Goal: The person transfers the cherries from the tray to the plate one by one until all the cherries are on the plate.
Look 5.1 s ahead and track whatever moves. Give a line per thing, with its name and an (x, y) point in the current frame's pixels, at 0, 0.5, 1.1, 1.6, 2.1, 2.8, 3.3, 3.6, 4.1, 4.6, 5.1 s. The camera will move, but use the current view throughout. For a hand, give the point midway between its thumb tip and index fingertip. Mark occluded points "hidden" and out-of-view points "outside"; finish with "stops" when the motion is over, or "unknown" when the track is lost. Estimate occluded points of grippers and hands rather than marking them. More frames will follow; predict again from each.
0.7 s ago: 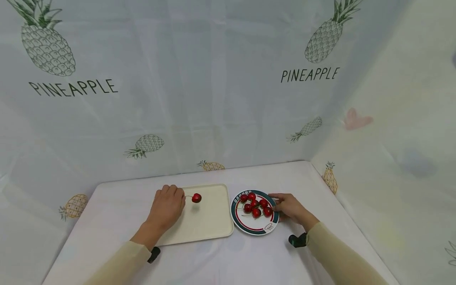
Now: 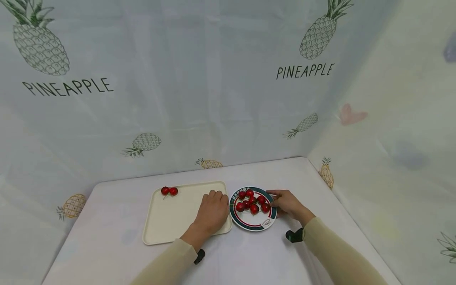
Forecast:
red cherry with stem: (240, 207) (261, 216) stops
left hand: (226, 207) (248, 215) (252, 216) (255, 216) (250, 214) (212, 198) (177, 191) (174, 192) (162, 197) (163, 197) (167, 194)

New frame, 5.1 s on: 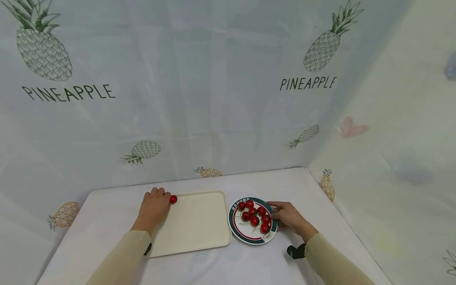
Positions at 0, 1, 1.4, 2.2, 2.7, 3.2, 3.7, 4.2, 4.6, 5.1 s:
red cherry with stem: (173, 199) (172, 198) (173, 199) (175, 191) (189, 191) (211, 198) (227, 206) (239, 213) (247, 219) (248, 222)
left hand: (166, 203) (158, 206) (158, 206) (162, 201) (176, 201) (199, 208) (214, 214) (227, 220) (235, 223) (237, 222)

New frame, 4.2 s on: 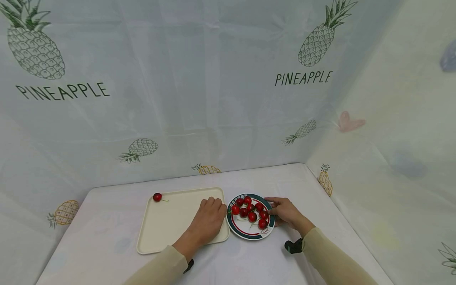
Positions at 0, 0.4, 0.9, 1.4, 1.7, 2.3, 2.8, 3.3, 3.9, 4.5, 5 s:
red cherry with stem: (236, 210) (244, 215) (245, 219) stops
left hand: (224, 216) (232, 219) (234, 219) (232, 219) (222, 212) (173, 200) (163, 202) (162, 208) (148, 210) (148, 207) (146, 204)

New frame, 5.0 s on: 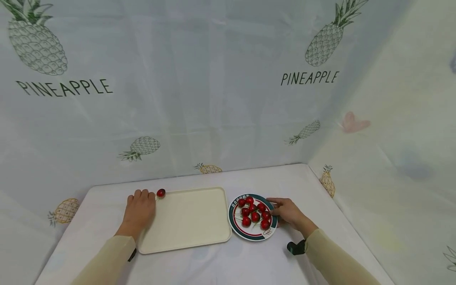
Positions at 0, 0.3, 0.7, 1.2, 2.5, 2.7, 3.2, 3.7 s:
dark red cherry with stem: (161, 192) (166, 191) (180, 191) (215, 199) (257, 227) (256, 228) stops
left hand: (147, 203) (150, 201) (164, 201) (200, 207) (245, 228) stops

